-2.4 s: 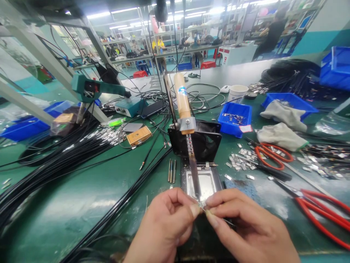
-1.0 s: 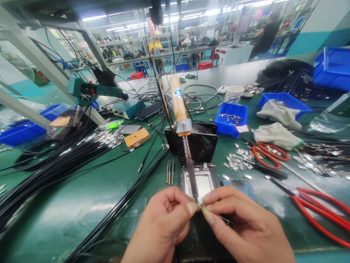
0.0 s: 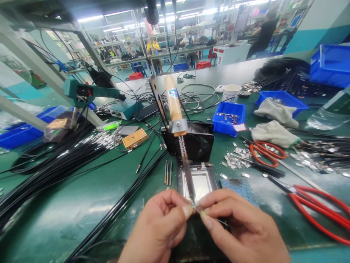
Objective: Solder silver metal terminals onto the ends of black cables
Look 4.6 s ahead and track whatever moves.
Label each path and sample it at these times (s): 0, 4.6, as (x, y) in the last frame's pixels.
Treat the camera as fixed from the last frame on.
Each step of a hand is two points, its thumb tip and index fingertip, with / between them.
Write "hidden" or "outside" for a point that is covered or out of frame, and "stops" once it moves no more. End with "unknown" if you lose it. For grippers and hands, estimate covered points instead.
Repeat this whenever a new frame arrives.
blue sponge: (237, 188) (205, 252)
left hand: (194, 202)/(186, 215) (195, 255)/(191, 243)
right hand: (206, 218)/(205, 224) (218, 238)/(214, 239)

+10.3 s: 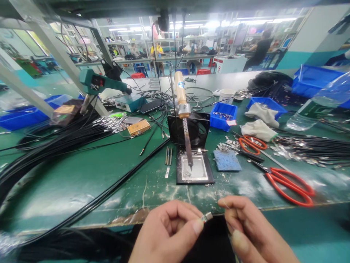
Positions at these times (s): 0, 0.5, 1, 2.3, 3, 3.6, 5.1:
cable end with silver terminal: (208, 217) (203, 204) (199, 194) (192, 176) (192, 174) (191, 173) (191, 171)
left hand: (206, 220)/(201, 233) (201, 206)/(196, 218) (197, 196)/(193, 208) (192, 173)/(186, 185) (191, 171)/(185, 182) (191, 169)/(184, 180) (192, 168)/(186, 178)

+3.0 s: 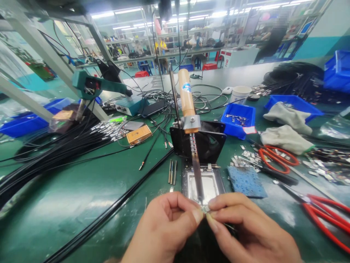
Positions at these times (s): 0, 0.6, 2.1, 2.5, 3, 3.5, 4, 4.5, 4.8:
right hand: (214, 222)/(215, 228) (213, 218)/(211, 221) (214, 218)/(213, 223) stops

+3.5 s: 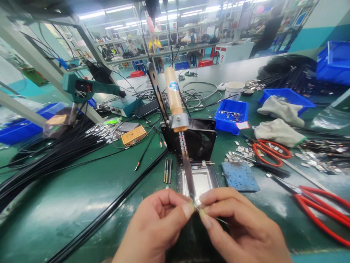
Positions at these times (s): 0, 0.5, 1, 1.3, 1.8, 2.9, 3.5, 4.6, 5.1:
cable end with silver terminal: (197, 204) (197, 204) (197, 204) (197, 204) (196, 204) (196, 203) (195, 204) (195, 207) (202, 239)
thin solder wire: (220, 220) (220, 220) (220, 221) (220, 220) (219, 220) (219, 219) (219, 219) (220, 223) (228, 237)
left hand: (198, 202)/(191, 214) (195, 202)/(190, 215) (194, 200)/(190, 213) (195, 203)/(190, 217) (197, 202)/(190, 216) (197, 203)/(190, 215) (198, 203)/(188, 219) (198, 209)/(190, 221) unknown
right hand: (207, 215)/(204, 221) (207, 217)/(205, 221) (207, 217)/(206, 222) (207, 215)/(206, 221) (205, 214)/(203, 219) (205, 214)/(203, 219) (205, 216)/(203, 221) (205, 221)/(206, 230) (212, 231)/(216, 245)

